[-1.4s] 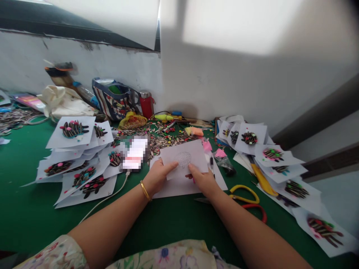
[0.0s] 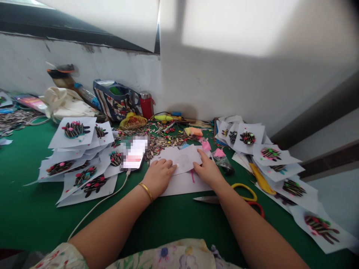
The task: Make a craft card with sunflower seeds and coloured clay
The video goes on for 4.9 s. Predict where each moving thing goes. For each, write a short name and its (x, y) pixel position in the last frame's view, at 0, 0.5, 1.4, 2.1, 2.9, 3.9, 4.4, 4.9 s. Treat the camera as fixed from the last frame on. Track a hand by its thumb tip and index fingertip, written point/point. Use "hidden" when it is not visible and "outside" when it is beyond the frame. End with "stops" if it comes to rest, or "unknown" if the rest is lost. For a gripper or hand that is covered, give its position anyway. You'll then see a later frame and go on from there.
small white paper card: (183, 160) (181, 164) (187, 168) stops
black clay in plastic wrap: (227, 167) (227, 167) hidden hidden (224, 162) (187, 167) (186, 170) (189, 166)
left hand: (172, 171)/(179, 167) (176, 175)/(179, 164) (176, 179)/(182, 163) (177, 180)/(181, 164) (177, 180)/(181, 164) (181, 169)/(183, 166) (180, 168)/(180, 170) (174, 158)/(175, 161)
right hand: (195, 163)/(197, 149) (191, 165)/(188, 163) (207, 154)/(209, 147) (204, 159)/(205, 155) (223, 166)/(230, 166) (185, 170)/(183, 163) (184, 172)/(182, 165) (187, 168)/(186, 160)

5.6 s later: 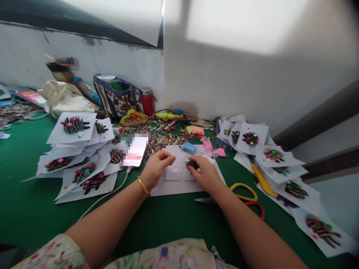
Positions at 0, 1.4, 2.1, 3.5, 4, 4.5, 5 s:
left hand: (176, 157)/(172, 160) (170, 152)/(172, 161) (173, 153)/(175, 155) (176, 167)/(177, 167) stops

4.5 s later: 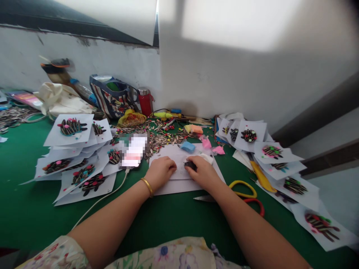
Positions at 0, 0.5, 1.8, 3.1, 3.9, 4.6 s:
black clay in plastic wrap: (190, 164) (190, 165) (189, 165) hidden (223, 165) (223, 165)
pink clay in plastic wrap: (219, 149) (219, 149) (219, 149) (217, 153) (189, 165) (189, 167)
left hand: (175, 169)/(176, 169) (174, 167)/(176, 167) (175, 165)/(178, 161) (178, 179)/(178, 156) (179, 163)/(182, 162) (183, 168)/(182, 163)
right hand: (187, 167)/(186, 160) (187, 167)/(186, 161) (186, 168)/(185, 160) (218, 153)/(217, 150) (188, 167)/(188, 162) (187, 168)/(187, 165)

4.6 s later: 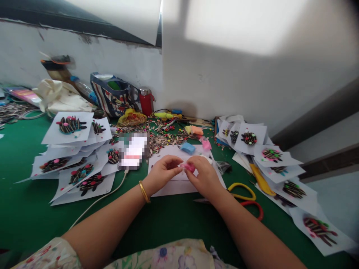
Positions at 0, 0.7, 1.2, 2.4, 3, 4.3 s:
left hand: (184, 169)/(182, 164) (182, 168)/(182, 159) (181, 168)/(182, 161) (181, 165)/(180, 166) (180, 164)/(179, 165) (176, 161)/(175, 161)

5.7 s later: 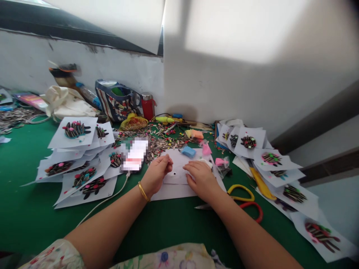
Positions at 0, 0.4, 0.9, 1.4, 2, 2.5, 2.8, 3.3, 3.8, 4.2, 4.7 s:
left hand: (171, 155)/(172, 163) (169, 154)/(170, 163) (174, 154)/(173, 164) (174, 164)/(172, 162) (171, 171)/(171, 172) (171, 170)/(171, 173) (167, 172)/(171, 172) (166, 173)/(171, 173) (166, 174)/(172, 174) (167, 173)/(173, 173) (167, 175)/(178, 172)
right hand: (188, 175)/(182, 169) (187, 177)/(184, 168) (184, 181)/(183, 166) stops

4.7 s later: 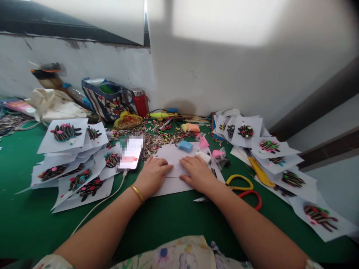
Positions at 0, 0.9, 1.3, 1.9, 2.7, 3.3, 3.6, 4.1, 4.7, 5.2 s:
white clay in plastic wrap: (204, 156) (199, 154) (182, 166) (179, 170) (179, 170) (179, 169) (178, 169) (179, 169) (180, 167) (181, 167)
left hand: (164, 171)/(175, 167) (170, 171)/(173, 159) (170, 167)/(175, 164) (173, 170)/(174, 168) (170, 169)/(172, 166) (169, 167)/(173, 163) (169, 166)/(170, 163) (170, 168)/(171, 165) (158, 153)/(154, 145) (169, 165)/(170, 161)
right hand: (181, 176)/(180, 161) (198, 157)/(198, 152) (182, 171)/(182, 164) (180, 173)/(179, 168) (180, 172)/(179, 168) (181, 172)/(179, 168) (181, 172)/(179, 168) (180, 172)/(179, 169) (182, 170)/(181, 167) (182, 169)/(181, 166)

